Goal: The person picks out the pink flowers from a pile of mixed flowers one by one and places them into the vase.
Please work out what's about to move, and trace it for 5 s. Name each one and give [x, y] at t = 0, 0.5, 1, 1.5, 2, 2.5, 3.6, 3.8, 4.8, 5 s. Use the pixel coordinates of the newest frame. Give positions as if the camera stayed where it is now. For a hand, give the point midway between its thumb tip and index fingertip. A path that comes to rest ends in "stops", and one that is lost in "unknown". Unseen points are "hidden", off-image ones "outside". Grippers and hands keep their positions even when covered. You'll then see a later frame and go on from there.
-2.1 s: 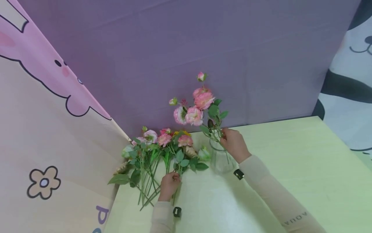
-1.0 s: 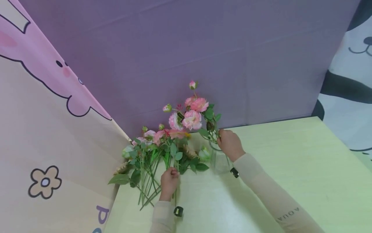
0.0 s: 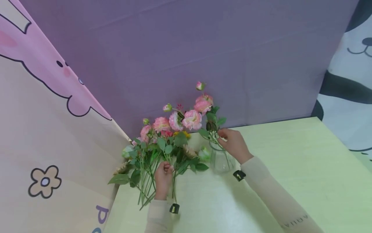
peach-pink peony stem with green bud: [161, 138] [158, 135] [157, 131] [163, 130] [181, 130] [203, 128] [214, 132] [219, 133] [227, 129] [229, 129]
left hand: [172, 165] [171, 163] [171, 160] [178, 160] [191, 164] [204, 166] [217, 169] [219, 169] stops
right hand: [219, 136] [223, 138] [225, 144] [226, 152] [217, 159] [213, 164] [215, 172] [216, 172] [219, 170] [218, 169]

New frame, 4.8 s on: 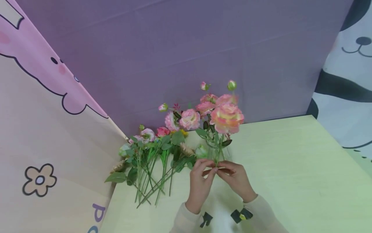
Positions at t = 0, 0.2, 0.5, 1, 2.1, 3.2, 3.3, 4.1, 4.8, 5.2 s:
peach-pink peony stem with green bud: [224, 127] [226, 127] [230, 122] [234, 112] [239, 81] [233, 95] [233, 96] [227, 99] [224, 99] [222, 100]
left hand: [218, 165] [217, 165] [210, 167] [198, 169] [189, 174] [185, 175] [186, 176] [180, 173] [165, 166] [156, 166]
right hand: [216, 168] [215, 167] [219, 163] [224, 153] [225, 126] [220, 130] [220, 132] [216, 132] stops

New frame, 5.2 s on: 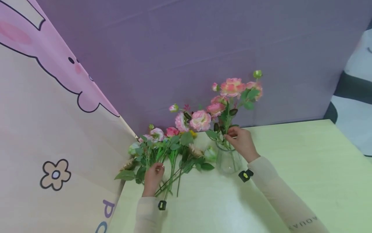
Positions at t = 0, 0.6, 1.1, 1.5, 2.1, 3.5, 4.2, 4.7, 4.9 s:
peach-pink peony stem with green bud: [234, 102] [232, 103] [232, 104] [228, 103] [232, 104] [244, 102] stops
deep pink rose stem: [172, 133] [172, 133] [172, 133] [172, 133] [172, 134] [159, 119] [157, 110] [179, 106] [191, 106]
left hand: [164, 166] [159, 169] [158, 172] [159, 174] [166, 177] [166, 165] [171, 160] [186, 161] [193, 163]
right hand: [227, 135] [227, 134] [228, 132] [229, 132] [232, 132] [241, 136] [239, 143] [232, 148] [226, 148]

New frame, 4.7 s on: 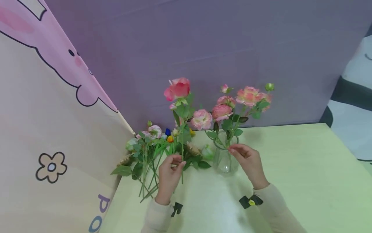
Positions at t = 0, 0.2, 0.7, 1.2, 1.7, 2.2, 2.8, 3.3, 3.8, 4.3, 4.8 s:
deep pink rose stem: [180, 105] [192, 106] [219, 108] [229, 108] [231, 108] [235, 102] [267, 79] [285, 69] [280, 76] [277, 86] [272, 98]
left hand: [185, 160] [193, 162] [208, 165] [214, 165] [219, 164] [217, 163] [193, 163] [183, 163] [175, 163] [169, 164] [166, 165]
right hand: [231, 148] [226, 149] [217, 150] [217, 153] [220, 154] [222, 149] [240, 130] [249, 122] [247, 124] [245, 129] [240, 136]

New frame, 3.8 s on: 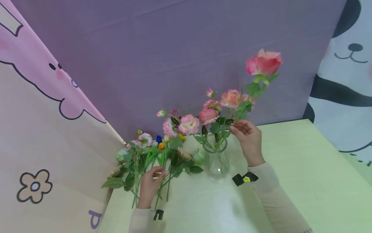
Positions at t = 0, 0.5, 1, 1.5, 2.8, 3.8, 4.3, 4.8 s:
deep pink rose stem: [260, 78] [257, 87] [254, 99] [259, 111] [273, 127] [268, 120] stops
left hand: [166, 169] [161, 171] [157, 172] [154, 173] [143, 175] [137, 176] [136, 183] [137, 186]
right hand: [233, 125] [232, 130] [227, 138] [227, 143] [227, 145] [228, 143] [228, 145] [230, 150]

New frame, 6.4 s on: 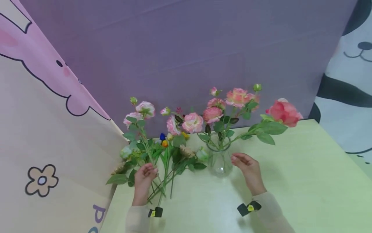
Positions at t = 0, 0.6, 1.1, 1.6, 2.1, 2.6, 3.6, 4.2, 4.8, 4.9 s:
pale pink and white peony stem: [141, 126] [152, 120] [183, 120] [209, 123] [224, 126] [227, 126] [237, 109] [250, 87] [262, 95] [265, 97]
left hand: [157, 167] [167, 165] [184, 167] [201, 170] [211, 170] [214, 169] [207, 161] [212, 150] [218, 148] [218, 148]
right hand: [233, 156] [228, 158] [219, 158] [214, 158] [213, 158] [216, 158] [221, 143] [227, 127] [231, 125] [231, 125]

